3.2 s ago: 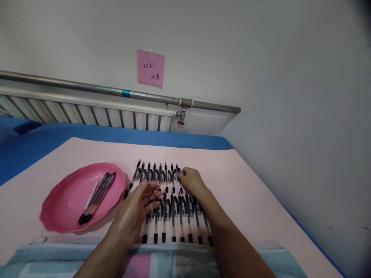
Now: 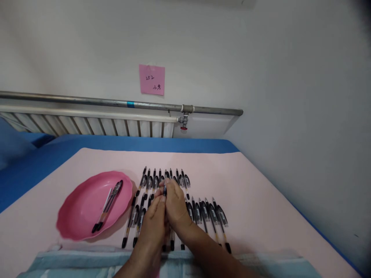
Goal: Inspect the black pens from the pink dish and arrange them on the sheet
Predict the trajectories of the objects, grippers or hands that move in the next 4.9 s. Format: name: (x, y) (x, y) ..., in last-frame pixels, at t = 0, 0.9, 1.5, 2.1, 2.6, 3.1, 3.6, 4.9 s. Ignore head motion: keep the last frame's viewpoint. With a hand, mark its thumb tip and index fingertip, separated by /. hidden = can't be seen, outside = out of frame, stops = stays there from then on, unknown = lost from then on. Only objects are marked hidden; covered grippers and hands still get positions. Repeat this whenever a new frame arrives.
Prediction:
black gel pen: (166, 192) (154, 187) (194, 178) (191, 183) stops
black gel pen: (110, 205) (110, 205) (110, 205) (110, 205) (110, 205) (110, 205) (109, 202) (161, 189)
right hand: (168, 180)/(161, 185) (157, 195)/(157, 201) (194, 179)/(194, 182) (193, 183)/(193, 186) (196, 180)/(196, 182) (196, 180)/(195, 183) (198, 175)/(196, 180) (164, 183)/(160, 191)

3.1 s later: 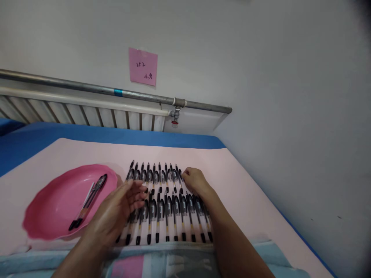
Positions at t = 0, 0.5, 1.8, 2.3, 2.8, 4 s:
black gel pen: (92, 201) (88, 197) (146, 183) (147, 184) (149, 185) (135, 184)
left hand: (133, 180)/(140, 181) (94, 188)/(89, 191) unknown
right hand: (183, 174)/(182, 177) (185, 169)/(184, 174) (150, 176)/(146, 185) (152, 176)/(149, 185) (152, 172)/(148, 179) (138, 194)/(141, 198)

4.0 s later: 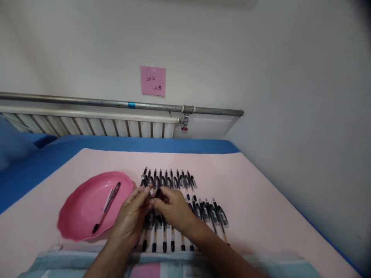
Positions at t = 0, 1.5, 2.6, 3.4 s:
black gel pen: (152, 191) (202, 185) stops
black gel pen: (107, 208) (107, 208) hidden (177, 194)
left hand: (152, 188)/(152, 186) (160, 193)/(163, 195) unknown
right hand: (154, 201)/(157, 205) (201, 183)/(200, 187) (209, 183)/(205, 182) (180, 188)/(172, 188)

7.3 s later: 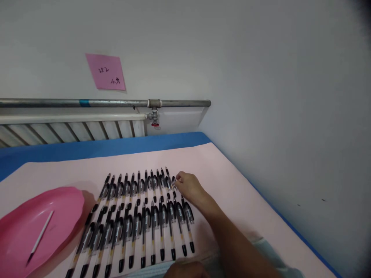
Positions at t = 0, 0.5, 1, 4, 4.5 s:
light blue patterned towel: (154, 273) (154, 273) (154, 273) outside outside
right hand: (178, 182)/(176, 180) (176, 180)/(174, 180) (179, 176)/(175, 178) outside outside/(289, 271)

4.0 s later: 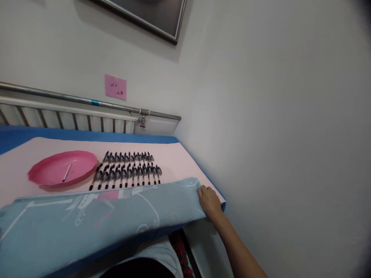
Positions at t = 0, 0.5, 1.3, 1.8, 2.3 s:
light blue patterned towel: (107, 219) (116, 219) stops
right hand: (199, 189)/(200, 191) (198, 182)/(200, 185) (134, 206)/(132, 194) (168, 200)/(168, 189) (184, 184)/(184, 186)

